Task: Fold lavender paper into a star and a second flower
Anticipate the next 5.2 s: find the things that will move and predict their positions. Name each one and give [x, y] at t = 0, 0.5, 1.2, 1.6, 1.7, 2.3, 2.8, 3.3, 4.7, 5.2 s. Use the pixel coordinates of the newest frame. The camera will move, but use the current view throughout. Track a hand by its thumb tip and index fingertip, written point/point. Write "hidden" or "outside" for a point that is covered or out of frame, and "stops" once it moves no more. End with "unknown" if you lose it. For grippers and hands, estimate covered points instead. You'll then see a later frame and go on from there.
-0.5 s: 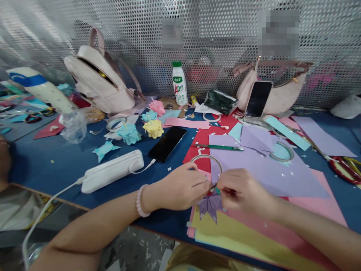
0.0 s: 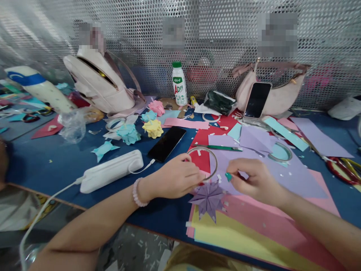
thin white tape roll: [202, 163] [187, 156] stops
lavender origami star: [208, 199] [208, 199] [210, 200] [212, 195] [213, 190] [214, 189] [212, 185] [211, 182] [209, 183] [208, 174]
left hand: [201, 180]/[205, 179] [194, 162]/[194, 158] [192, 221]/[166, 227] [192, 201]/[187, 208] [195, 194]/[189, 202] [200, 190]/[192, 199] [199, 191]/[199, 202] [201, 194]/[202, 208] [201, 190]/[195, 198] [198, 183]/[196, 194]
right hand: [229, 177]/[231, 186] [223, 176]/[220, 175] [223, 183]/[215, 183] [221, 183]/[210, 182] [222, 183]/[210, 182] [219, 186]/[211, 188] [217, 189]/[214, 196] [215, 187]/[214, 198] [217, 186]/[211, 192] [222, 187]/[209, 191]

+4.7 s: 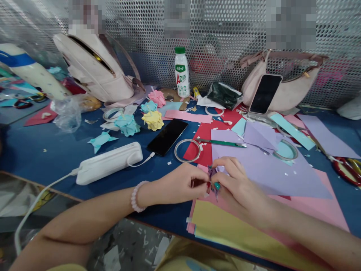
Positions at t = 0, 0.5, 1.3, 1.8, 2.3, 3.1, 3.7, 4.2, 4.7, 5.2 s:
lavender origami star: [213, 181] [212, 171] [213, 175] [214, 177] [215, 177] [217, 174] [216, 176] [215, 180] [215, 187] [215, 186]
left hand: [203, 187]/[197, 194] [201, 180]/[199, 191] [196, 168]/[191, 174] [198, 168]/[195, 174] [196, 170]/[195, 174] [200, 171]/[198, 171] [198, 171]/[201, 170] [198, 172]/[200, 172] [205, 179]/[203, 181] [204, 175]/[199, 179]
right hand: [221, 184]/[214, 190] [226, 185]/[213, 188] [222, 174]/[218, 150] [221, 175]/[219, 151] [222, 175]/[219, 152] [224, 172]/[224, 150] [221, 172]/[220, 150] [223, 173]/[218, 154] [219, 174]/[213, 161] [219, 173]/[214, 161]

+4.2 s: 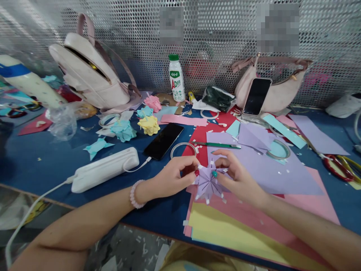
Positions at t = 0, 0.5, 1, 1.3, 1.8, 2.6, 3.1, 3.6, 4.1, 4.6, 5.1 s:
lavender origami star: [209, 181] [211, 189] [210, 188] [210, 189] [211, 189] [209, 189] [210, 189] [210, 190] [210, 189] [211, 183] [212, 182]
left hand: [193, 175]/[195, 174] [200, 181]/[199, 183] [199, 177]/[195, 182] [200, 177]/[192, 182] [199, 172]/[192, 181] [196, 170]/[191, 177] [196, 172]/[193, 179] [198, 174]/[194, 180] [196, 172]/[196, 177] [198, 165]/[195, 173] [199, 175]/[197, 176]
right hand: [217, 174]/[212, 156] [214, 175]/[208, 163] [214, 175]/[209, 163] [214, 175]/[209, 163] [215, 175]/[210, 163] [215, 176]/[209, 164] [214, 177]/[209, 164] [214, 176]/[209, 163] [215, 176]/[209, 164] [217, 172]/[212, 160] [217, 169]/[214, 158]

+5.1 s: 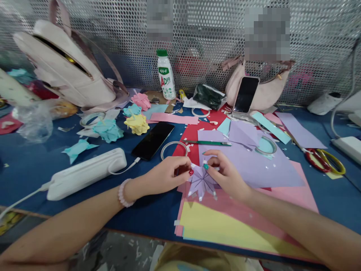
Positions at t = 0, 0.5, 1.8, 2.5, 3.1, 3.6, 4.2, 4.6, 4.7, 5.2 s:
lavender origami star: [202, 180] [200, 179] [197, 178] [189, 136] [189, 120] stops
lavender paper square: [244, 133] [244, 133] [239, 132] [245, 131] [240, 117] [213, 157] [205, 174] [210, 181] [209, 175] [210, 169]
left hand: [189, 174]/[188, 175] [192, 179]/[196, 172] [191, 176]/[197, 166] [188, 139]/[185, 135] [189, 129]/[179, 105] [203, 159]/[188, 172] [203, 179]/[201, 184] [200, 162]/[195, 181] [197, 158]/[192, 178] [200, 187]/[210, 155]
right hand: [207, 167]/[204, 156] [203, 177]/[203, 155] [231, 143]/[227, 132] [254, 130]/[249, 129] [257, 118]/[254, 118] [230, 144]/[224, 146] [216, 171]/[206, 173] [219, 173]/[206, 177] [225, 168]/[212, 169] [227, 151]/[215, 151]

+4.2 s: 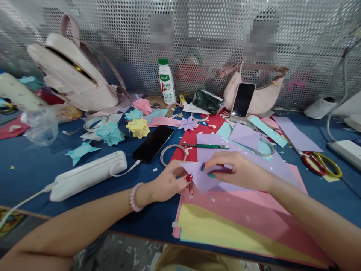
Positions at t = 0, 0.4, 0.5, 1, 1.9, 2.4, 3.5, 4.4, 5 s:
lavender paper square: [202, 175] [206, 182] [205, 176] [207, 170] [205, 171] [206, 177] [204, 181] [203, 185] [202, 167]
left hand: [200, 180]/[198, 186] [198, 164]/[192, 183] [194, 160]/[190, 180] [196, 187]/[207, 158] [195, 170]/[195, 169] [197, 182]/[200, 188] [198, 173]/[181, 184] [198, 171]/[177, 184] [192, 164]/[174, 181]
right hand: [213, 173]/[203, 175] [216, 174]/[203, 178] [221, 170]/[209, 170] [223, 153]/[212, 154] [221, 173]/[215, 162] [213, 170]/[221, 175] [214, 169]/[223, 177] [211, 170]/[224, 178] [204, 168]/[203, 169]

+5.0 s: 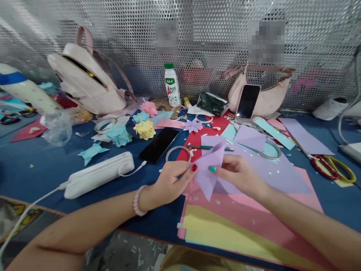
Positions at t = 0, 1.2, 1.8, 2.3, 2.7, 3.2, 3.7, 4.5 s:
lavender paper square: [208, 169] [202, 169] [202, 159] [201, 159] [208, 160] [219, 196] [213, 181] [209, 172]
left hand: [197, 165]/[179, 182] [202, 172]/[200, 186] [197, 161]/[184, 181] [199, 161]/[183, 181] [209, 170]/[196, 187] [220, 210]/[204, 216] [217, 194]/[196, 209] [208, 181]/[193, 199]
right hand: [209, 169]/[208, 171] [210, 169]/[200, 171] [215, 162]/[217, 173] [216, 159]/[209, 161] [215, 161]/[218, 178] [246, 131]/[245, 139] [216, 165]/[201, 171] [220, 162]/[236, 173]

